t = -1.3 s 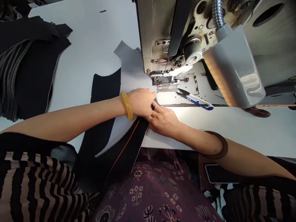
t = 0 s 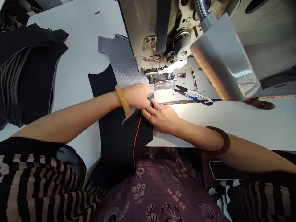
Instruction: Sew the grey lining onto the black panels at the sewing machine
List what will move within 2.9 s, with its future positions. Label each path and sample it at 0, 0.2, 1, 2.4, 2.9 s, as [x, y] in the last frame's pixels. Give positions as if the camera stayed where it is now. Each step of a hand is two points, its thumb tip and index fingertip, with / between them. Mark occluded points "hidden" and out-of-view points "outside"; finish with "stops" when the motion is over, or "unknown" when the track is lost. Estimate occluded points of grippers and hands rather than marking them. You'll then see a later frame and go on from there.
grey lining piece: [126, 69] [126, 67] [126, 64] [123, 46] [122, 40]
black panel with red piping: [116, 131] [117, 130] [120, 127] [123, 120] [128, 114]
left hand: [145, 103]/[146, 103] [145, 103]/[146, 103] [145, 106]/[146, 107] [146, 95]/[147, 94] [144, 88]/[146, 87]
right hand: [151, 115]/[140, 109] [151, 121]/[139, 110] [141, 131]/[138, 114] [142, 122]/[138, 113] [142, 121]/[138, 112]

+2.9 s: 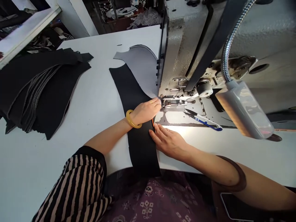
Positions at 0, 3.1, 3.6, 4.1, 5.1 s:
grey lining piece: [144, 69] [101, 146] outside outside hidden
black panel with red piping: [140, 131] [28, 187] outside outside hidden
black panel with red piping: hidden hidden hidden [112, 130] [90, 158]
left hand: [157, 108]/[158, 107] [90, 164]/[99, 156] unknown

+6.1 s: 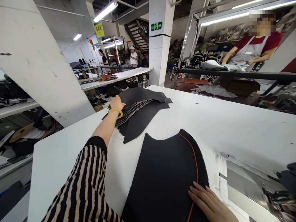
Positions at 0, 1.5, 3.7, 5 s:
black panel with red piping: hidden [155, 162] [155, 172] [177, 180]
grey lining piece: [133, 96] [188, 172] outside outside
left hand: [126, 103]/[119, 98] [212, 209]/[206, 178] outside outside/[262, 216]

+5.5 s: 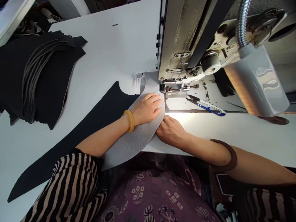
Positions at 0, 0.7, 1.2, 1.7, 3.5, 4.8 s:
black panel with red piping: [95, 122] [93, 119] [105, 116] [95, 120] [108, 144] [106, 141]
grey lining piece: [143, 128] [146, 125] [150, 122] [146, 126] [143, 85] [144, 88]
left hand: [159, 107]/[162, 102] [162, 102]/[164, 101] [162, 103]/[164, 102] [165, 123]/[159, 116] [155, 107]/[159, 104] [158, 112]/[160, 108]
right hand: [161, 125]/[159, 128] [163, 120]/[160, 122] [167, 122]/[159, 123] [160, 124]/[156, 126] [155, 121]/[149, 113] [157, 125]/[150, 116]

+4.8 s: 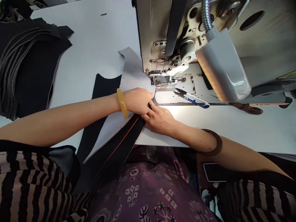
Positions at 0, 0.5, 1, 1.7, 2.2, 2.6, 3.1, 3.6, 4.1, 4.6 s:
black panel with red piping: [93, 134] [99, 134] [105, 133] [113, 131] [119, 129] [121, 127] [122, 130] [124, 127] [127, 123] [130, 120]
grey lining piece: [132, 81] [133, 77] [133, 75] [131, 70] [130, 65] [131, 61] [130, 59] [130, 55] [130, 50] [129, 45]
left hand: [146, 105]/[149, 101] [146, 104]/[148, 104] [146, 104]/[147, 101] [147, 102]/[147, 102] [147, 103]/[149, 100] [146, 103]/[148, 96] [148, 101]/[148, 106] [145, 101]/[143, 107] [146, 98]/[147, 98] [146, 92]/[149, 92]
right hand: [145, 119]/[139, 110] [147, 119]/[139, 110] [146, 121]/[140, 107] [149, 124]/[140, 110] [146, 132]/[140, 113] [142, 132]/[140, 115] [141, 127]/[139, 117] [141, 128]/[139, 122] [143, 123]/[138, 119] [143, 120]/[138, 115]

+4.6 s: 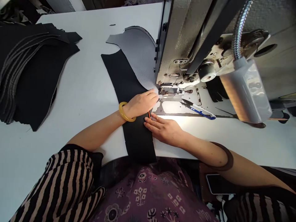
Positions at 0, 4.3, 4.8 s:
black panel with red piping: hidden [116, 131] [114, 119]
left hand: [154, 101]/[156, 101] outside unknown
right hand: [151, 130]/[145, 124] [140, 118]/[132, 113] [138, 122]/[129, 116]

